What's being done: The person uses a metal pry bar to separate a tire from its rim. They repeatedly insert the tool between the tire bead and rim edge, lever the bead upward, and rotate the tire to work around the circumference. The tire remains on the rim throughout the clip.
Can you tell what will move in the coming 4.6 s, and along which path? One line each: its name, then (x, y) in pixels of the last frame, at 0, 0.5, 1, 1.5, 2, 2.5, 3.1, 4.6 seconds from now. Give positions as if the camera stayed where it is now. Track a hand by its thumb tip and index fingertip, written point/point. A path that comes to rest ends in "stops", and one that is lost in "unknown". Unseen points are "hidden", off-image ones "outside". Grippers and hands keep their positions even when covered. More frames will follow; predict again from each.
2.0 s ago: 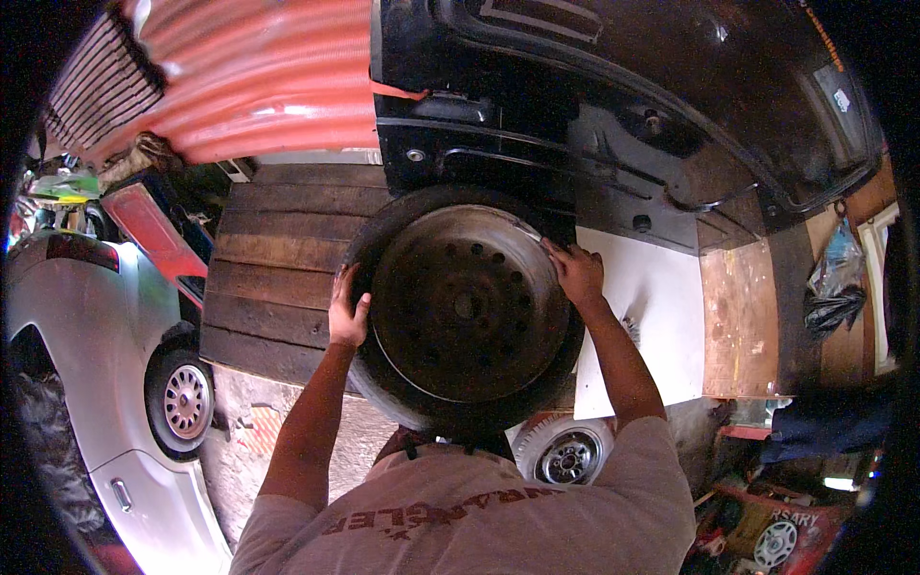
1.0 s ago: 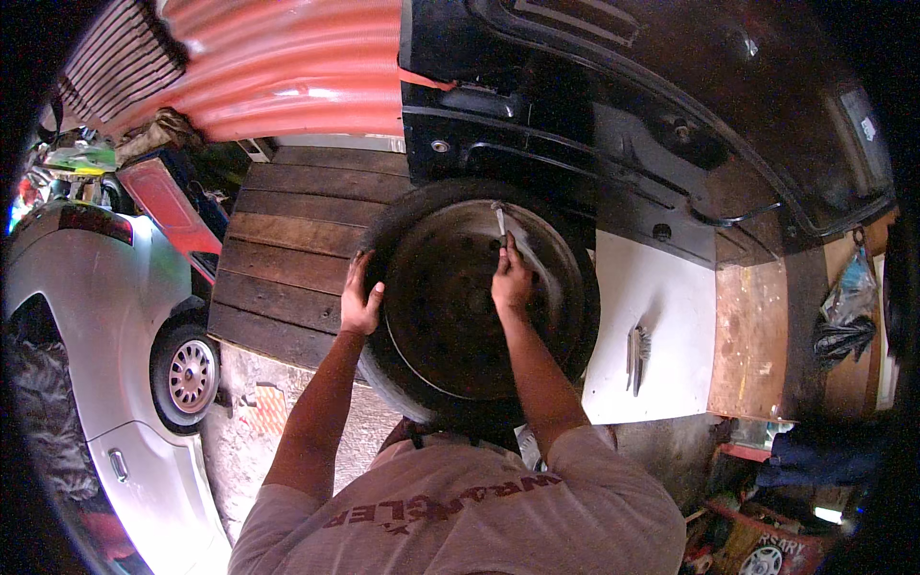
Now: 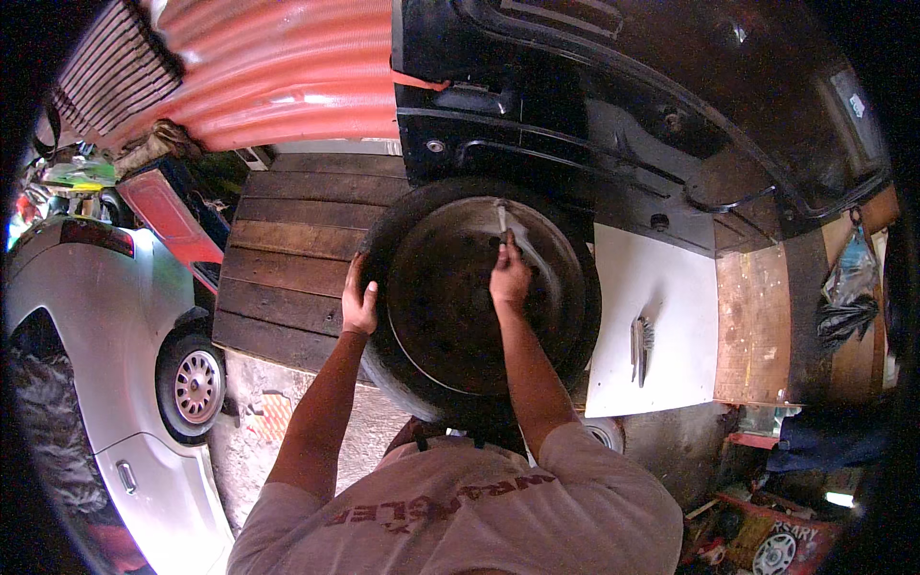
small slim metal hand tool: (505, 224) (507, 221) (490, 218) (488, 220) (503, 223) (494, 221) (539, 234) (474, 222)
right hand: (500, 248)/(507, 232) (501, 245)/(510, 231) (486, 244)/(493, 229) (487, 248)/(492, 232) (503, 249)/(510, 236) (492, 247)/(497, 233) (538, 252)/(542, 241) (460, 255)/(475, 231)

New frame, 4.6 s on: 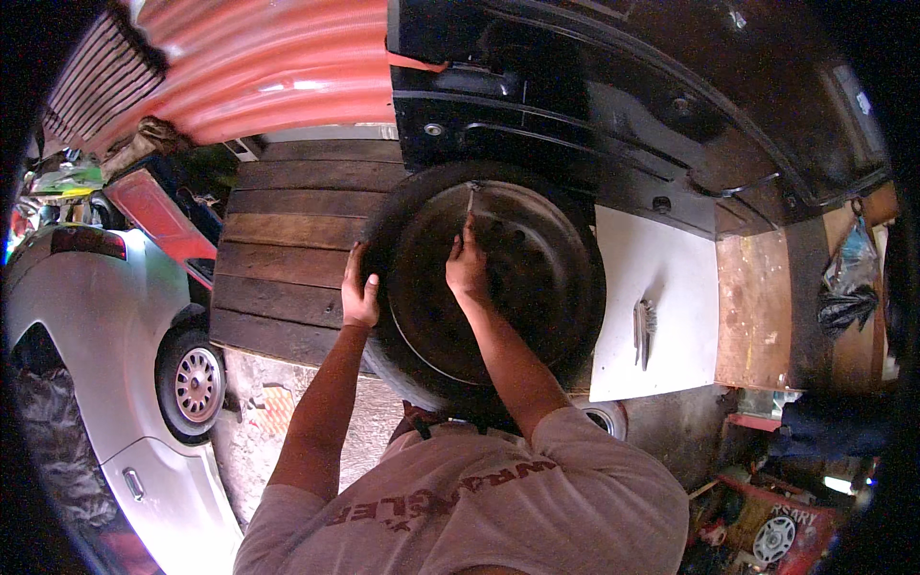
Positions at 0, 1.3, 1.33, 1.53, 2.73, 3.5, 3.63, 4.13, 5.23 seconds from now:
small slim metal hand tool: (470, 207) (470, 209) (471, 210) (506, 205) (495, 209) (450, 206) (461, 209) (448, 215) (502, 200)
left hand: (375, 274)/(362, 245) (376, 273)/(362, 245) (375, 273)/(362, 245) (372, 269)/(358, 244) (387, 269)/(373, 243) (375, 299)/(355, 281) (378, 301)/(357, 282) (371, 309)/(350, 288) (371, 309)/(351, 289)
right hand: (457, 241)/(472, 216) (465, 241)/(477, 213) (469, 242)/(479, 215) (494, 236)/(503, 210) (490, 234)/(493, 206) (452, 234)/(457, 205) (464, 233)/(469, 204) (456, 241)/(457, 213) (497, 227)/(503, 203)

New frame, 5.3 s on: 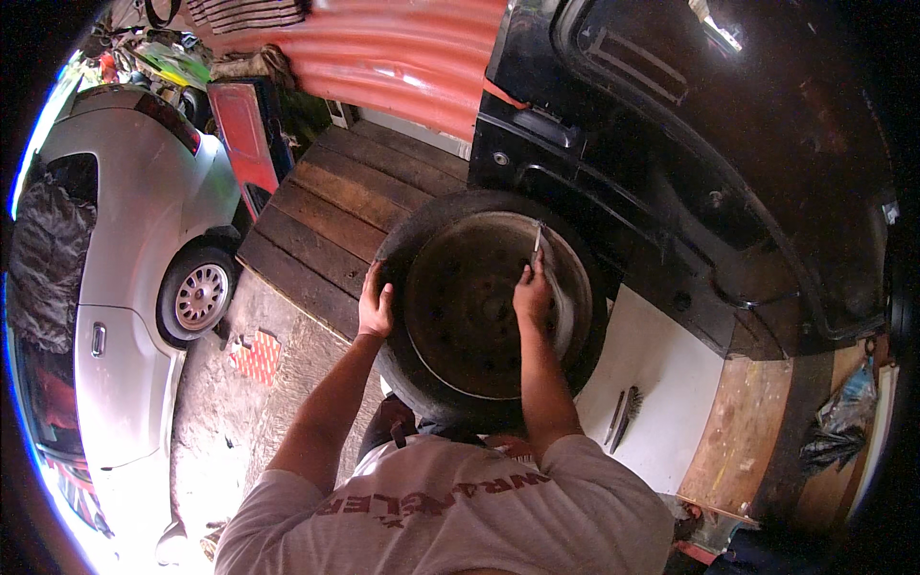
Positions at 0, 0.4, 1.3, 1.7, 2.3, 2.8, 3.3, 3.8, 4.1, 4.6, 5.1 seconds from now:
small slim metal hand tool: (538, 241) (514, 239) (513, 233) (552, 259) (510, 232) (523, 245) (512, 236) (499, 233) (532, 244) (564, 269) (574, 276)
right hand: (527, 264)/(540, 246) (505, 261)/(519, 244) (501, 257)/(515, 241) (537, 276)/(554, 256) (496, 256)/(513, 235) (509, 264)/(524, 245) (505, 256)/(516, 235) (491, 260)/(505, 242) (514, 264)/(529, 248) (548, 286)/(564, 269) (572, 301)/(579, 281)

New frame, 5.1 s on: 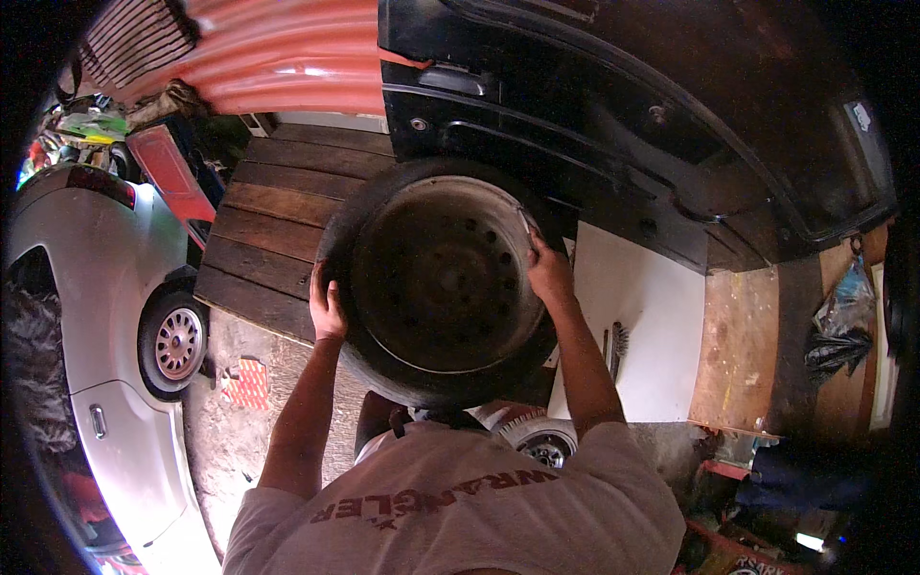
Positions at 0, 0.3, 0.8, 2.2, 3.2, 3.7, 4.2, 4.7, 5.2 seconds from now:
left hand: (333, 281)/(325, 262) (343, 265)/(330, 246) (368, 252)/(349, 224) (362, 252)/(345, 225) (361, 251)/(344, 225) stops

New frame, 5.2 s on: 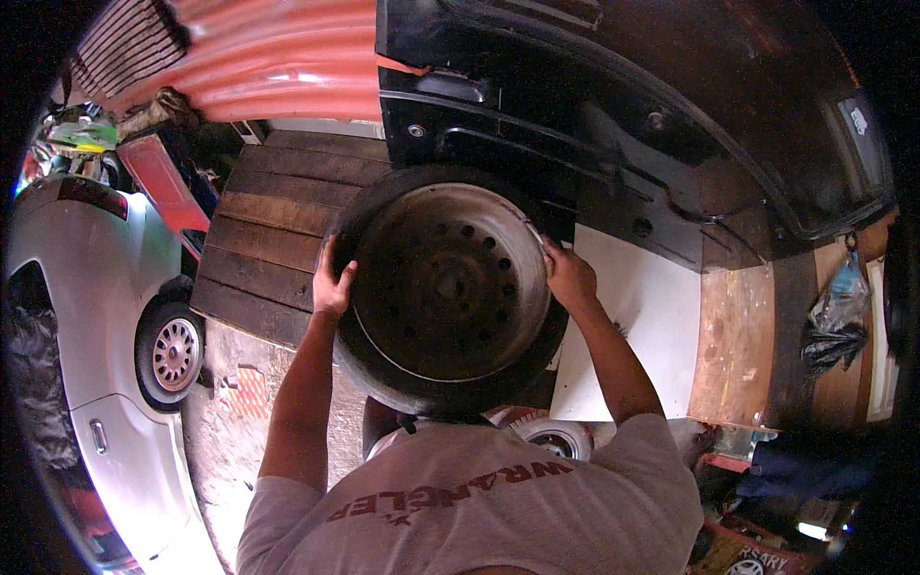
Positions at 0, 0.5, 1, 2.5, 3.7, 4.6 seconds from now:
small slim metal hand tool: (538, 237) (525, 220) (485, 196) (493, 223) (535, 244) (512, 226)
right hand: (547, 256)/(544, 236) (535, 244)/(529, 221) (498, 219)/(488, 198) (506, 242)/(500, 226) (541, 260)/(537, 245) (526, 249)/(518, 232)

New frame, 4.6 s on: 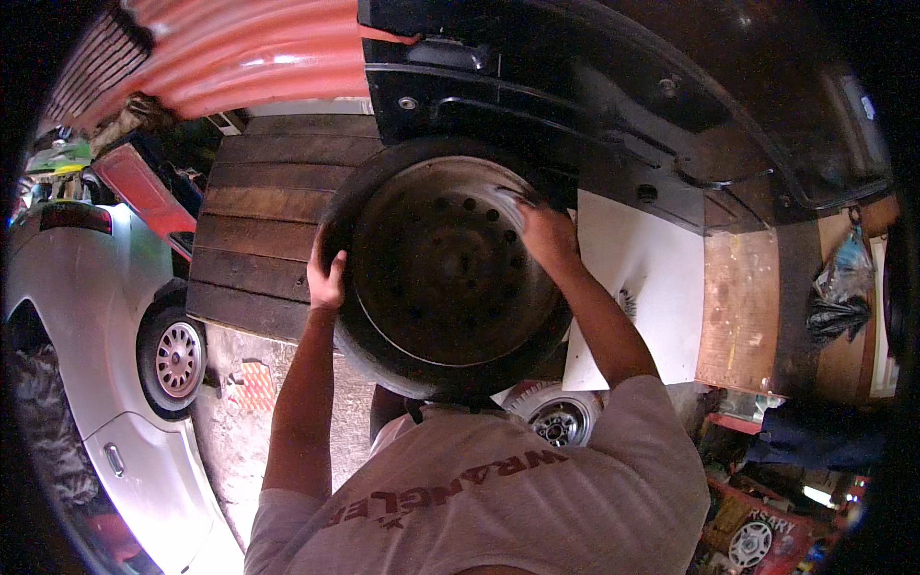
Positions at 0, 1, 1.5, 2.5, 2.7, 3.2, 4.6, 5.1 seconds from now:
small slim metal hand tool: (515, 197) (487, 189) (493, 185) (462, 193) (472, 192) (481, 183) (492, 185) (503, 187)
right hand: (531, 221)/(521, 203) (509, 213)/(492, 191) (512, 210)/(491, 187) (481, 206)/(457, 188) (495, 207)/(470, 187) (502, 204)/(480, 185) (510, 205)/(486, 183) (521, 203)/(498, 186)

